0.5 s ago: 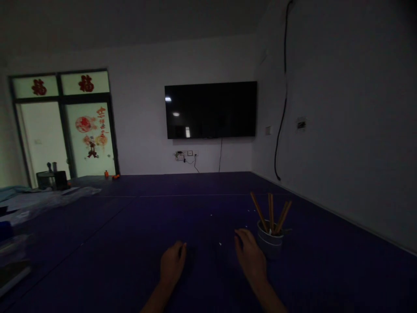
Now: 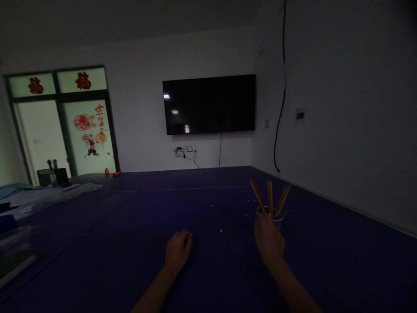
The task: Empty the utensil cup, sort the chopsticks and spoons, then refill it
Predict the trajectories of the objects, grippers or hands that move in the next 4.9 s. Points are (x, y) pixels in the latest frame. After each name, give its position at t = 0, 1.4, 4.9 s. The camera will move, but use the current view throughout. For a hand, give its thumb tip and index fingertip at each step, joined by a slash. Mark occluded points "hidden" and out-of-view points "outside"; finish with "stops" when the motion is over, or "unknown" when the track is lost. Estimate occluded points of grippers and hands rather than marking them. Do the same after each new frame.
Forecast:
small metal cup: (274, 223) (186, 225) hidden
bunch of wooden chopsticks: (270, 199) (181, 212) hidden
metal spoons: (284, 215) (199, 215) hidden
left hand: (190, 236)/(191, 240) (193, 235)/(185, 224) unknown
right hand: (259, 222)/(255, 215) (198, 250)/(187, 241) (203, 267)/(196, 274)

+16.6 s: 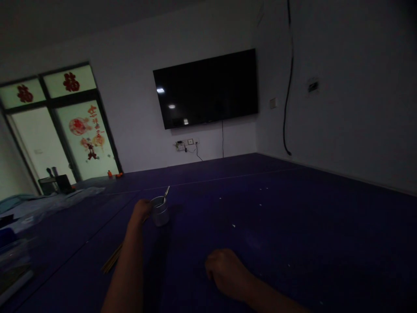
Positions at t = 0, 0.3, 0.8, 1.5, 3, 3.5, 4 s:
metal spoons: (166, 195) (168, 197) (167, 195) (167, 192) hidden hidden (136, 237)
left hand: (155, 205)/(155, 209) (154, 208)/(155, 210) (159, 198)/(160, 198) (167, 199)/(167, 200) unknown

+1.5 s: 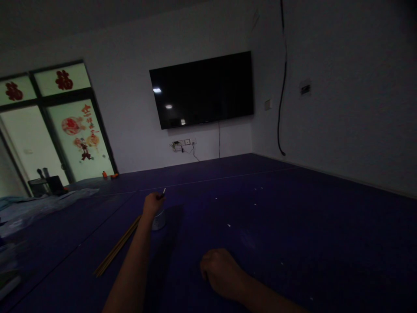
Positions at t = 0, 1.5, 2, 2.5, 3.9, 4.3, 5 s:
metal spoons: (163, 193) hidden hidden (118, 253) stops
white ceramic spoon: hidden (161, 202) (161, 202) (161, 202) (162, 202) (160, 199) (139, 228)

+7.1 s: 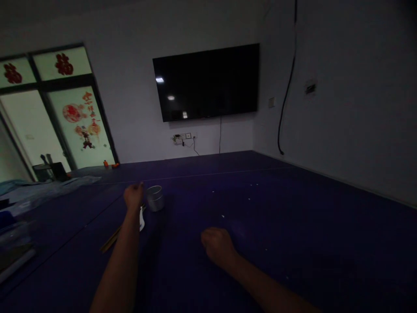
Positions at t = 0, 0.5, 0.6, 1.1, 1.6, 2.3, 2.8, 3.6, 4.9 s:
bunch of wooden chopsticks: (115, 237) (115, 237) (115, 237) (115, 237) (115, 237) (115, 237) (115, 237) (115, 237) (123, 223)
left hand: (143, 184)/(143, 189) (193, 224)/(189, 231) (178, 220)/(175, 224) (146, 226)/(144, 229) (142, 221)/(144, 218) (144, 226)/(144, 226) (145, 225)/(140, 224) (146, 221)/(141, 223) (123, 232)/(119, 232)
right hand: (208, 241)/(204, 247) (235, 230)/(230, 237) (237, 229)/(232, 237) (232, 231)/(229, 239) (233, 232)/(229, 240) (234, 234)/(229, 241) stops

